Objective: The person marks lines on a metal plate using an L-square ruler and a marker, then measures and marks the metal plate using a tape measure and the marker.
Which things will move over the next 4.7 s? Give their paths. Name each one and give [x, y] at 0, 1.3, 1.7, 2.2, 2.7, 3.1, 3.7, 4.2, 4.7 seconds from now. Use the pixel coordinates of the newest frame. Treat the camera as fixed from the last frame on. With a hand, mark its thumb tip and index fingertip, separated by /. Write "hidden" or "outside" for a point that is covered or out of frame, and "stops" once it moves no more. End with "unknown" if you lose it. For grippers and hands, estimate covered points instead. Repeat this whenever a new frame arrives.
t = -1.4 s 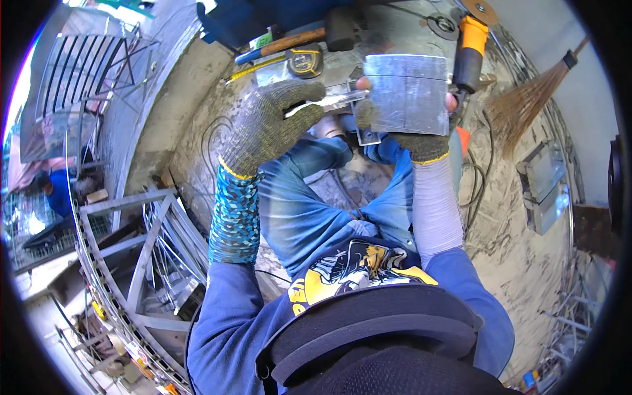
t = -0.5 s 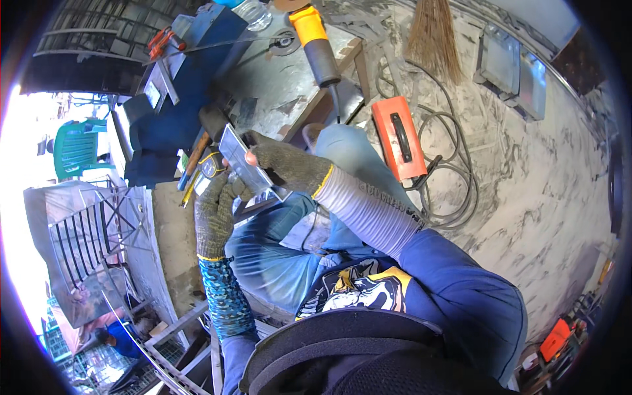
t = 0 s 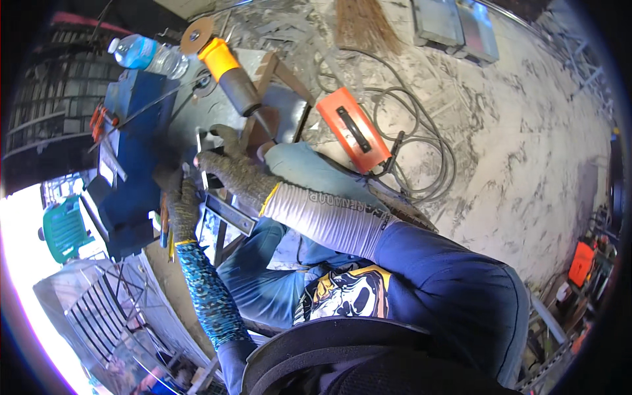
square metal plate: [202, 161] [196, 231] [192, 247] [192, 240] [190, 235] [192, 236] [191, 242] [192, 233] [194, 230]
marker pen: [187, 171] [197, 145] stops
left hand: [190, 181]/[186, 171] [236, 246]/[163, 222] [228, 246]/[163, 240] [224, 245]/[167, 236] [224, 245]/[162, 237] [226, 240]/[160, 222] [221, 238]/[173, 228] [231, 244]/[164, 231] [229, 241]/[166, 231]
right hand: [198, 162]/[210, 132] [188, 230]/[178, 219] [187, 248]/[182, 239] [197, 255]/[184, 235] [195, 252]/[178, 230] [198, 257]/[180, 234] [193, 255]/[184, 237] [197, 249]/[189, 225] [197, 241]/[185, 228]

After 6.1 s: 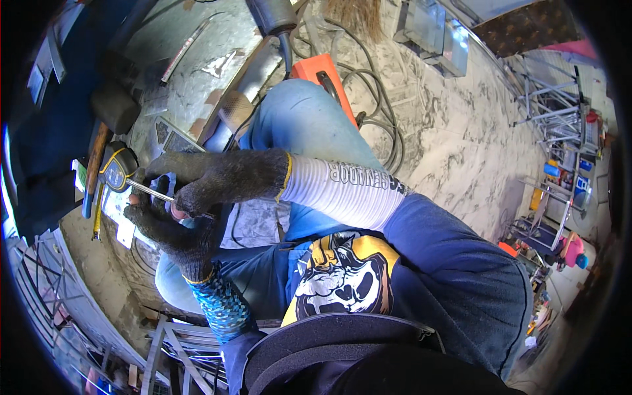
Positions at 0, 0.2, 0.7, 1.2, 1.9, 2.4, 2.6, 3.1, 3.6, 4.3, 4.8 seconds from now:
square metal plate: [163, 197] [164, 196] [163, 193] [163, 192] [166, 184] [168, 180] stops
left hand: [211, 204]/[127, 201] [210, 200]/[130, 198] [211, 193]/[134, 192] [205, 193]/[133, 197] [215, 187]/[142, 177] [227, 196]/[150, 174] [216, 195]/[145, 173] [210, 194]/[137, 178] [209, 194]/[137, 178] [217, 198]/[144, 174] [220, 194]/[139, 174]
right hand: [176, 218]/[150, 199] [176, 212]/[151, 193] [169, 201]/[147, 185] [166, 202]/[146, 186] [177, 200]/[154, 182] [176, 196]/[155, 181] [178, 194]/[161, 182] [166, 187]/[160, 186] [166, 190]/[162, 194] [178, 173]/[173, 177] [185, 166]/[181, 170]

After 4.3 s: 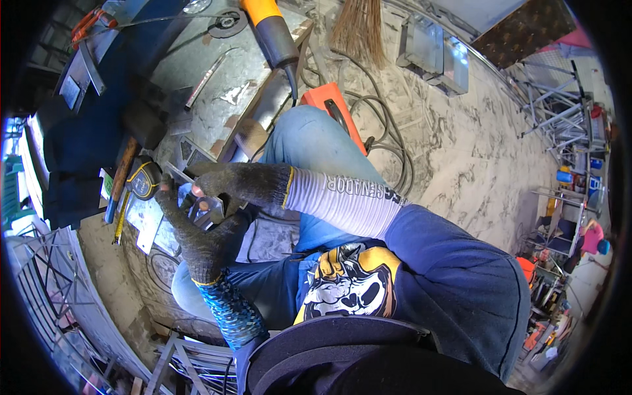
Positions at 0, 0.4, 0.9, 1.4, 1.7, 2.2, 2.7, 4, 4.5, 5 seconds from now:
square metal plate: [190, 188] [190, 188] [192, 185] [211, 175] [213, 184] [212, 188] [215, 189] [218, 172] [217, 178] [231, 160]
left hand: [233, 208]/[168, 184] [236, 207]/[164, 183] [229, 207]/[162, 184] [240, 206]/[178, 176] [242, 212]/[179, 180] [249, 209]/[172, 175] [250, 211]/[177, 181] [238, 203]/[176, 164] [239, 202]/[179, 172] [248, 215]/[166, 181]
right hand: [199, 182]/[195, 188] [206, 177]/[201, 182] [215, 167]/[210, 171] [219, 165]/[197, 181] [212, 164]/[197, 176] [213, 178]/[200, 185] [219, 188]/[192, 165] [220, 152]/[192, 162] [221, 159]/[190, 167] [255, 115]/[192, 146]

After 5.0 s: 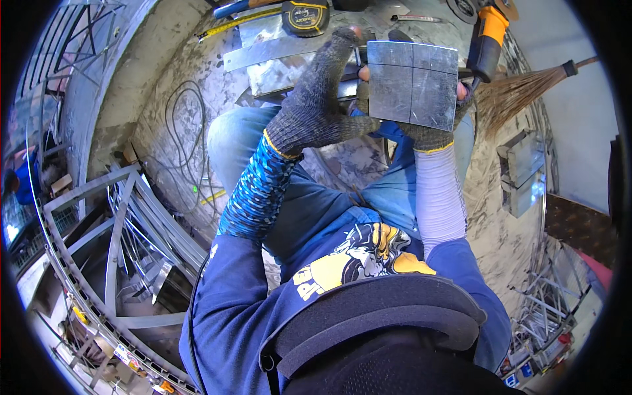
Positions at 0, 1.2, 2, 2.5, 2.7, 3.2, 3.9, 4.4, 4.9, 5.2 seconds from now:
square metal plate: [412, 84] [399, 76] [368, 74] [300, 51] [328, 43] [399, 93] [409, 143] [412, 150] [409, 143] [412, 148]
left hand: [373, 130]/[353, 37] [369, 123]/[343, 37] [370, 113]/[346, 34] [316, 65]/[295, 25] [351, 72]/[296, 9] [395, 141]/[390, 62] [382, 158]/[383, 151] [391, 151]/[390, 147] [384, 149]/[383, 144] [385, 148]/[385, 147]
right hand: [471, 86]/[385, 43] [450, 71]/[385, 45] [402, 65]/[369, 44] [403, 61]/[385, 49] [392, 73]/[369, 56] [401, 117]/[400, 103] [435, 172]/[428, 156] [447, 175]/[444, 169] [443, 161]/[443, 156] [443, 165]/[441, 158]

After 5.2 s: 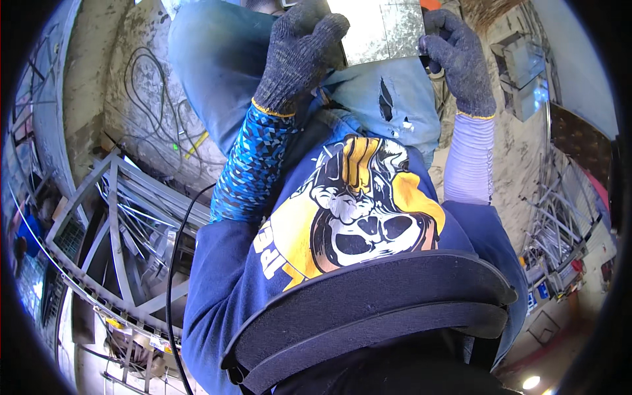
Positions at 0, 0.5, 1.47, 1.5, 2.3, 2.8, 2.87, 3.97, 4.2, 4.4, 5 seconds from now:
square metal plate: [380, 26] [382, 41] [391, 30] [391, 30] [391, 30] [391, 30] [391, 30] [391, 30] [391, 30] [386, 31] [379, 32]
black and yellow tape measure: outside outside outside outside outside outside outside outside outside [484, 67] [459, 63]
left hand: [340, 24]/[342, 26] [351, 19]/[360, 16] [337, 30]/[346, 26] [337, 35]/[344, 30] [323, 25]/[318, 12] outside outside outside [329, 5]/outside [363, 34]/[429, 47] [341, 50]/[409, 47]
right hand: [424, 38]/[420, 32] [425, 47]/[426, 43] [423, 98]/[426, 88] [423, 102]/[427, 94] [457, 61]/[453, 55] [457, 32]/[454, 24] [456, 17]/[453, 8] unknown

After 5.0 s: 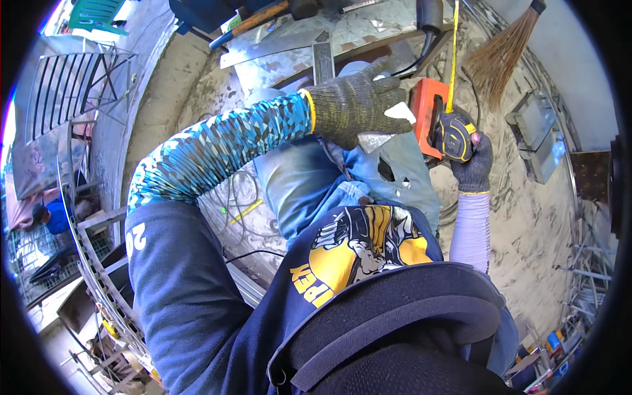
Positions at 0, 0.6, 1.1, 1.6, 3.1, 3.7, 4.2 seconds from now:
square metal plate: [388, 120] [378, 87] [365, 85] [366, 88] [390, 103] [377, 100] [336, 123]
black and yellow tape measure: [455, 135] [428, 123] [413, 86] [420, 90] [435, 111] [439, 117] [443, 116]
left hand: [358, 135]/[407, 127] [389, 107]/[358, 59] [344, 87]/[337, 60] [354, 109]/[333, 55] [377, 121]/[402, 80] [361, 109]/[394, 78] [336, 148]/[337, 91]
right hand: [477, 133]/[454, 109] [452, 115]/[417, 95] [428, 71]/[402, 62] [433, 77]/[408, 65] [452, 99]/[427, 79] [460, 107]/[432, 87] [463, 107]/[435, 86]

